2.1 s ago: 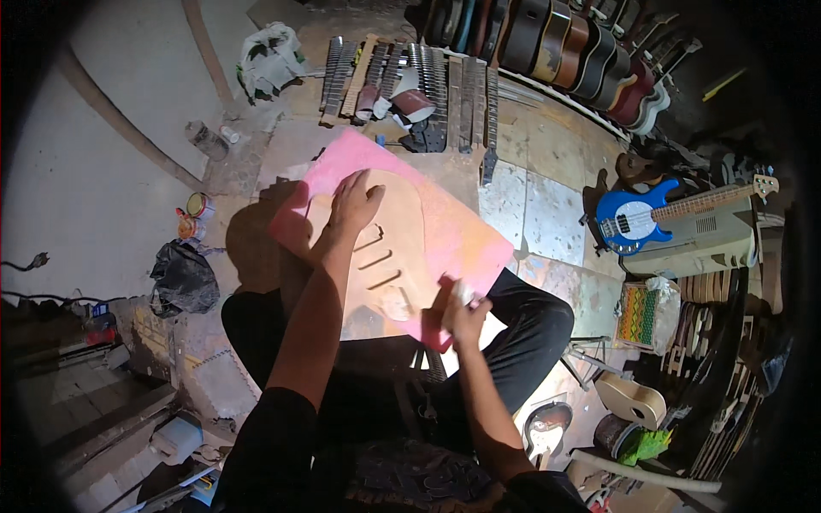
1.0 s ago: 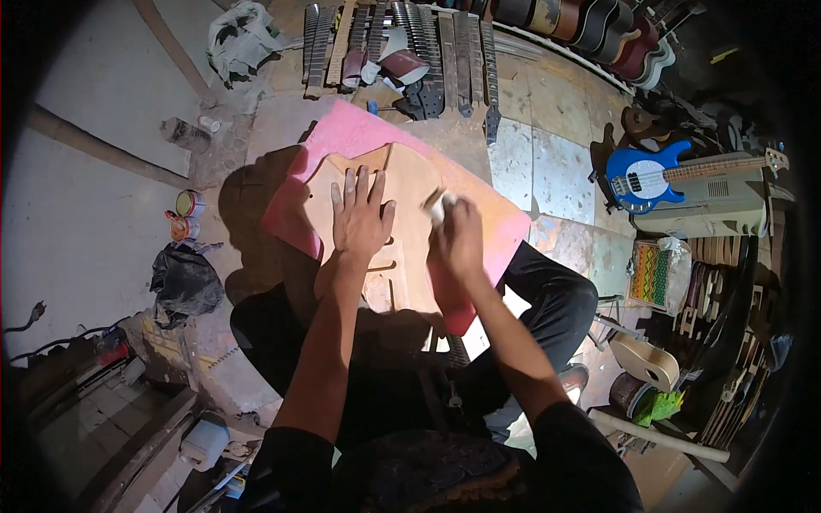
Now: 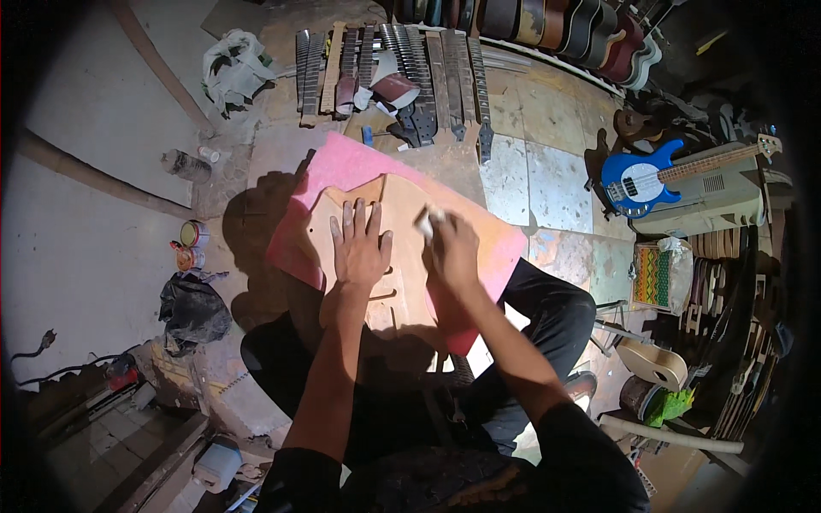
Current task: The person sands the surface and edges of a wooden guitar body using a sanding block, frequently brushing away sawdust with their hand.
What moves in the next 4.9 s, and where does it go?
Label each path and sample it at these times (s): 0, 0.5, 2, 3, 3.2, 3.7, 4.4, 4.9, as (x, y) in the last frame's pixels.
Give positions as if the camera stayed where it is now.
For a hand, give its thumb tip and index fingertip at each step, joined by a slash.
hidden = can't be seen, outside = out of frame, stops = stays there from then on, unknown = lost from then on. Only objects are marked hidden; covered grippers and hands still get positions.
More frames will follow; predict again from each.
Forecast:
sanding block: (428, 223) (420, 250) (432, 182) (433, 222) (430, 187) (420, 172) (405, 195) (397, 187)
right hand: (435, 238)/(435, 215) (424, 261)/(421, 239) (432, 202)/(436, 179) (434, 231)/(439, 208) (431, 207)/(436, 184) (424, 191)/(428, 168) (408, 207)/(407, 180) (407, 205)/(406, 177)

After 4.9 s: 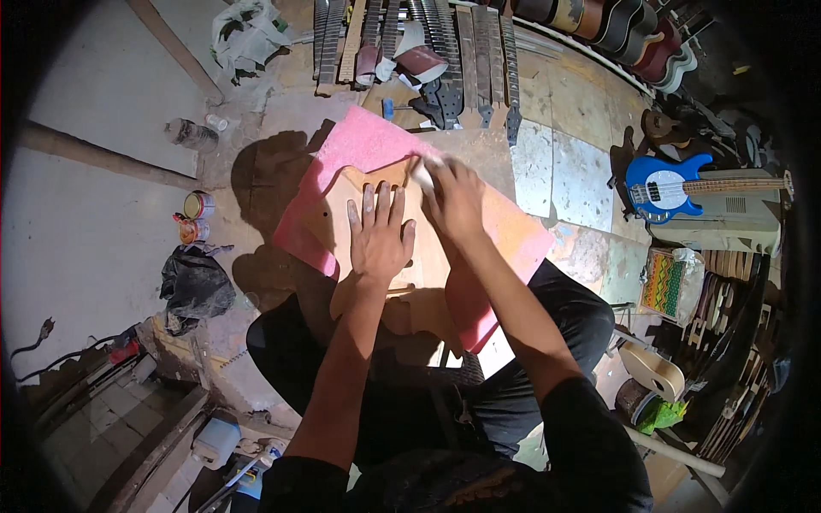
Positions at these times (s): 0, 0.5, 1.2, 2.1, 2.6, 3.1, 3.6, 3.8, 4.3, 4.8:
sanding block: (423, 173) (430, 155) (447, 232) (422, 285) (422, 296) (428, 297) (432, 300) (423, 177) (434, 179) (439, 154)
left hand: (412, 223)/(400, 189) (413, 223)/(402, 189) (410, 223)/(400, 190) (370, 220)/(349, 192) unknown
right hand: (432, 193)/(433, 164) (437, 178)/(444, 152) (444, 246)/(443, 221) (429, 287)/(419, 269) (428, 301)/(420, 282) (435, 308)/(427, 289) (433, 311)/(425, 291) (430, 214)/(432, 186) (445, 201)/(448, 175) (445, 174)/(449, 150)

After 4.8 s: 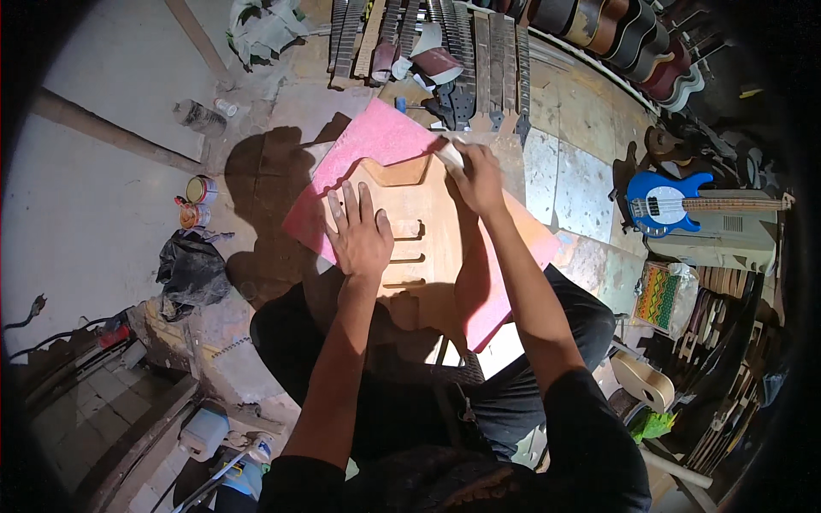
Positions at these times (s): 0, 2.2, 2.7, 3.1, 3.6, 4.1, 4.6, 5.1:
sanding block: (449, 154) (419, 298) (431, 306) (434, 215) (468, 136) (547, 241) (518, 226) (525, 225)
right hand: (453, 174)/(459, 150) (422, 306)/(417, 284) (434, 305)/(427, 289) (434, 244)/(433, 217) (466, 149)/(473, 127) (536, 251)/(547, 232) (511, 238)/(523, 220) (520, 234)/(533, 218)

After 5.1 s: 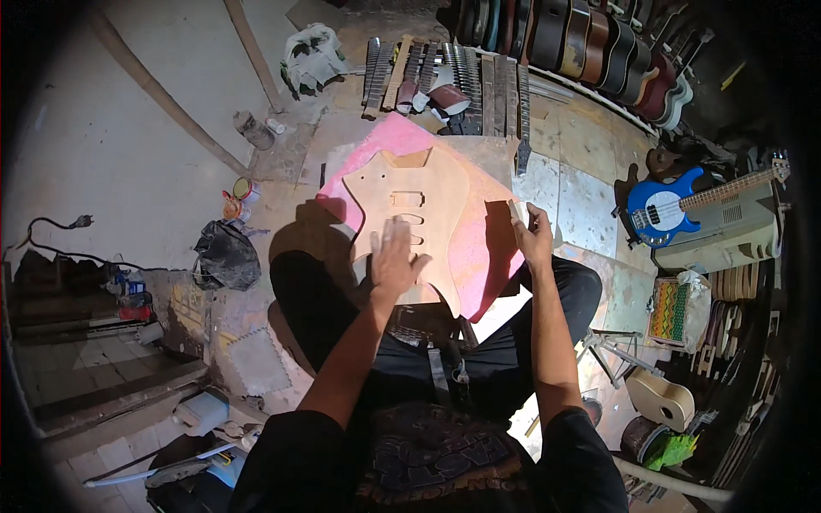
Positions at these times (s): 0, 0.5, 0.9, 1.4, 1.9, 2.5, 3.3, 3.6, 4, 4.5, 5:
unfinished wooden guitar body: (408, 222) (407, 221) (407, 221) (410, 222) (415, 222) (410, 221) (409, 206) (416, 192) (402, 194) stops
sanding block: (518, 213) (518, 214) (516, 214) (512, 215) (516, 218) (502, 223) (517, 264) (528, 252) (512, 253) stops
left hand: (426, 255)/(403, 224) (404, 251)/(354, 226) (398, 255)/(354, 226) (394, 252)/(372, 250) (394, 246)/(377, 251) (399, 248)/(377, 250) (376, 234)/(357, 229) (356, 220)/(349, 220) (345, 229)/(338, 221) (362, 238)/(324, 218) (342, 233)/(324, 228)
right hand: (515, 220)/(525, 206) (515, 220)/(525, 207) (512, 220)/(522, 206) (509, 221)/(520, 207) (512, 224)/(522, 210) (508, 229)/(512, 221) (523, 248)/(507, 240) (545, 243)/(518, 224) (532, 243)/(498, 228) (532, 243)/(497, 226) (525, 245)/(489, 225)

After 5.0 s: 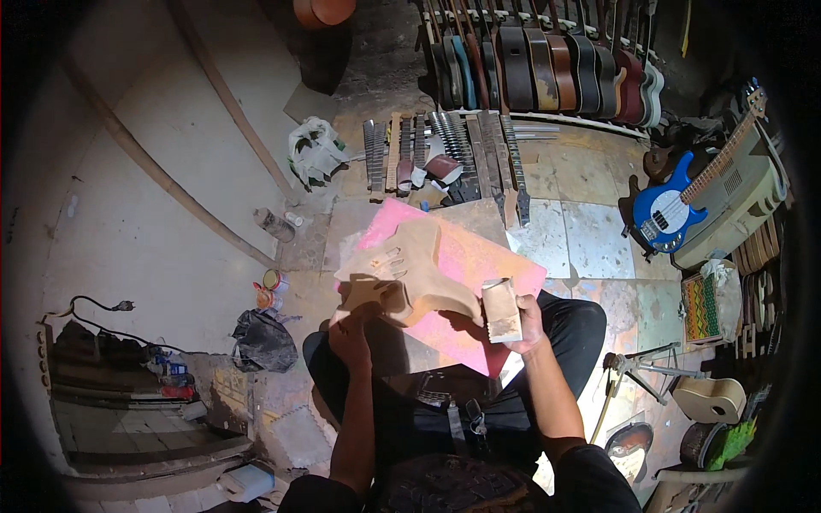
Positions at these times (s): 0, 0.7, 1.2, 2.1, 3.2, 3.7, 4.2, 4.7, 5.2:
unfinished wooden guitar body: (403, 273) (405, 267) (418, 243) (408, 267) (402, 269) (411, 266) (409, 269) (403, 272) (409, 268)
sanding block: (502, 310) (502, 260) (505, 246) (473, 261) (451, 276) (473, 267) (470, 270) (446, 279) (469, 264)
left hand: (356, 315)/(340, 312) (360, 283)/(350, 277) (471, 211)/(456, 180) (359, 209)/(348, 214) (360, 218)/(345, 221) (374, 215)/(355, 218) (375, 218)/(357, 223) (369, 223)/(350, 227) (370, 223)/(353, 227)
right hand: (515, 297)/(481, 287) (527, 240)/(494, 228) (521, 233)/(492, 229) (459, 273)/(474, 261) (442, 287)/(457, 271) (453, 281)/(467, 270) (451, 283)/(466, 272) (440, 290)/(455, 276) (446, 269)/(473, 261)

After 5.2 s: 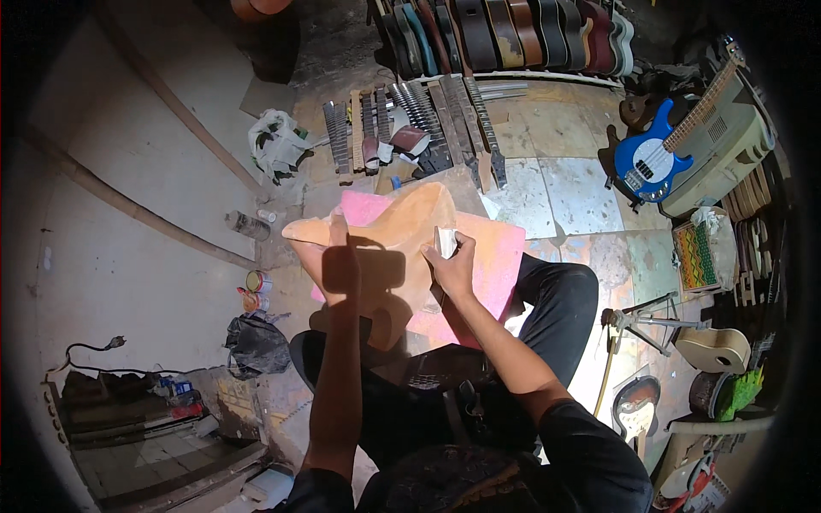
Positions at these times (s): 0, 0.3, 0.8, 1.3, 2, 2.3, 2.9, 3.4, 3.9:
unfinished wooden guitar body: (382, 255) (384, 251) (386, 253) (395, 251) (357, 273) (376, 287) (378, 300) (367, 296) (370, 297)
sanding block: (445, 244) (449, 242) (450, 242) (474, 258) (445, 292) (409, 301) (323, 310) stops
piece of sandpaper: hidden hidden hidden hidden hidden hidden (432, 244) (402, 277) (405, 260)
left hand: (333, 214)/(317, 221) (337, 207)/(318, 213) (342, 208)/(321, 212) (335, 216)/(319, 218) (355, 289)/(327, 275) (386, 309)/(357, 294) (410, 325)/(373, 313) (398, 318)/(360, 305) (398, 318)/(366, 305)
right hand: (426, 247)/(454, 234) (430, 244)/(454, 235) (430, 244)/(455, 234) (474, 241)/(470, 248) (460, 261)/(462, 255) (452, 284)/(437, 261) (429, 272)/(431, 267) (432, 284)/(407, 261) (435, 276)/(413, 251)

